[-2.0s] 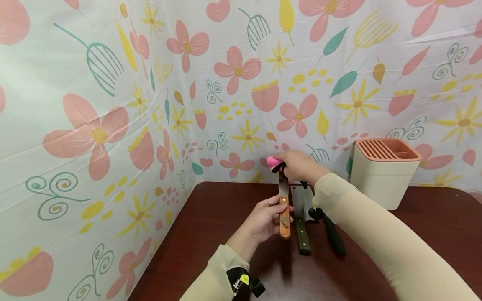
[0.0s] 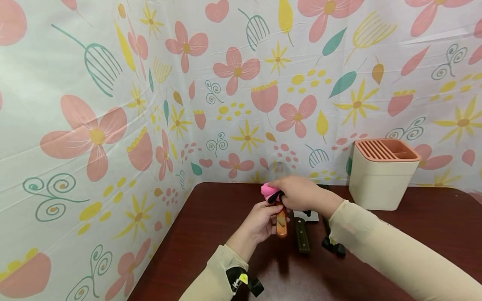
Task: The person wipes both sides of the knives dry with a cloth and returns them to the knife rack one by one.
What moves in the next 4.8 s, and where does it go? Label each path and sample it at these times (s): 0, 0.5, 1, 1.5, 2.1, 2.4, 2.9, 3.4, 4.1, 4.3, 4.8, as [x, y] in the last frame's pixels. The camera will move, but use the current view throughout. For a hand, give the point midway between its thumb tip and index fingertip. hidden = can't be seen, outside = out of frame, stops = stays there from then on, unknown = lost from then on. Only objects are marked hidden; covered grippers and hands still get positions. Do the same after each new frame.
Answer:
pink and black cloth: [271, 193] [273, 195] [275, 195] [283, 196] [292, 172] [288, 157] [285, 154] [280, 162] [275, 177] [275, 181] [274, 189]
right hand: [284, 191] [285, 194] [285, 193] [292, 196] [301, 168] [297, 153] [296, 152] [290, 161] [287, 178] [288, 183] [289, 192]

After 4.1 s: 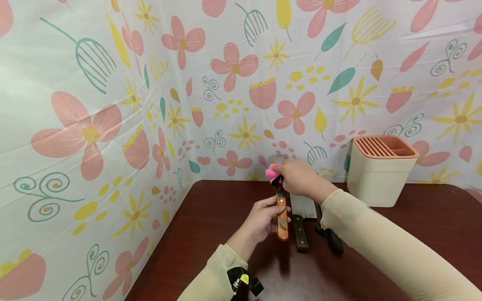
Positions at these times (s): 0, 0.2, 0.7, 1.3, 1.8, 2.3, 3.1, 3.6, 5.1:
pink and black cloth: [273, 175] [274, 178] [273, 187] [272, 188] [272, 188] [277, 185] [277, 145] [273, 157] [273, 181]
left hand: [294, 201] [293, 201] [293, 202] [291, 200] [289, 197] [287, 194] [292, 194] [294, 196] [292, 199]
right hand: [285, 176] [287, 181] [287, 190] [286, 190] [284, 188] [287, 183] [288, 144] [283, 155] [284, 179]

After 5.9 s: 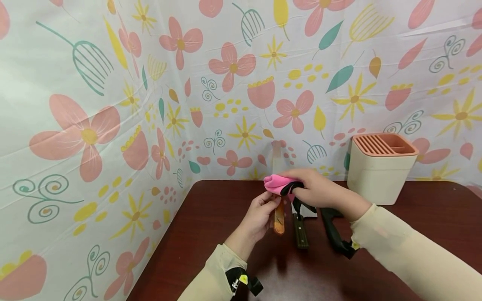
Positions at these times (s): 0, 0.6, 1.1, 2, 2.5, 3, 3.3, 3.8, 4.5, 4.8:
knife with orange wooden handle: [279, 200] [278, 180] [280, 183] [281, 190] [278, 190] [276, 191] [276, 191] [275, 191] [284, 204] [284, 182]
pink and black cloth: [281, 186] [280, 196] [283, 201] [287, 211] [285, 213] [284, 219] [285, 223] [285, 230] [293, 196] [287, 202]
right hand: [291, 185] [291, 193] [293, 198] [300, 209] [297, 212] [295, 218] [295, 222] [295, 228] [304, 194] [299, 200]

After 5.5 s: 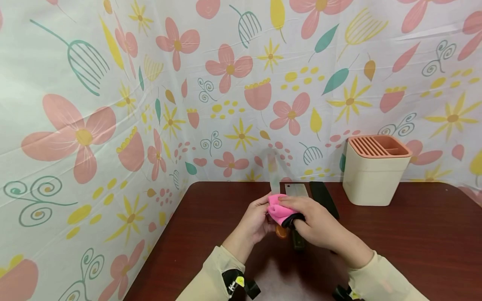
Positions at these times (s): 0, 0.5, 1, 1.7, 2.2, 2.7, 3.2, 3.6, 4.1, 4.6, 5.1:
knife with orange wooden handle: [275, 190] [273, 191] [271, 191] [269, 190] [268, 190] [266, 188] stops
pink and black cloth: [283, 212] [280, 219] [280, 223] [280, 228] [282, 230] [280, 239] [291, 234] [341, 226] [404, 225] [404, 240] [415, 243]
left hand: [288, 197] [280, 194] [280, 193] [281, 196] [283, 197] [279, 195] [277, 193] [276, 192] stops
right hand: [294, 208] [293, 217] [292, 222] [294, 225] [294, 228] [291, 235] [300, 229] [351, 224] [412, 222] [410, 237] [403, 242]

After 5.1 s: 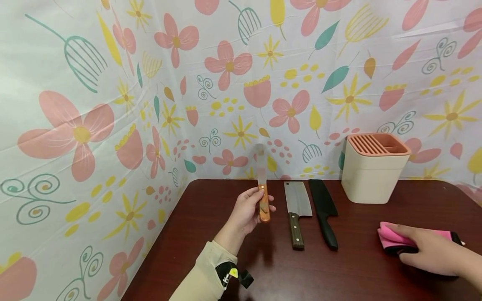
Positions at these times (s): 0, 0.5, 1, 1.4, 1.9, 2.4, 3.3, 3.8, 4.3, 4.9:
knife with orange wooden handle: [262, 185] [262, 185] [270, 187] [275, 188] [274, 182] [277, 187] [277, 182] [277, 142] [308, 102] [343, 106]
left hand: [274, 188] [274, 188] [280, 191] [282, 197] [276, 195] [271, 193] [270, 164] [273, 118] [305, 71] [349, 75]
right hand: [402, 240] [400, 240] [399, 239] [398, 240] [401, 232] [401, 221] [397, 164] [391, 162] [393, 157] [394, 156]

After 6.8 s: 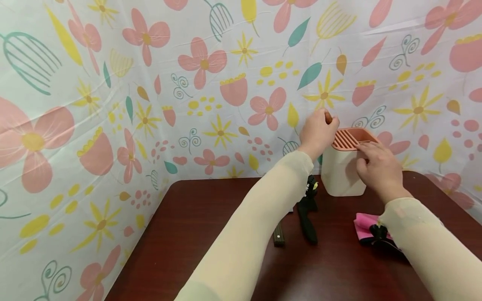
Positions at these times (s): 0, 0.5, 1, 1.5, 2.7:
knife with orange wooden handle: [330, 122] [332, 124] [334, 125] [336, 125] [335, 139]

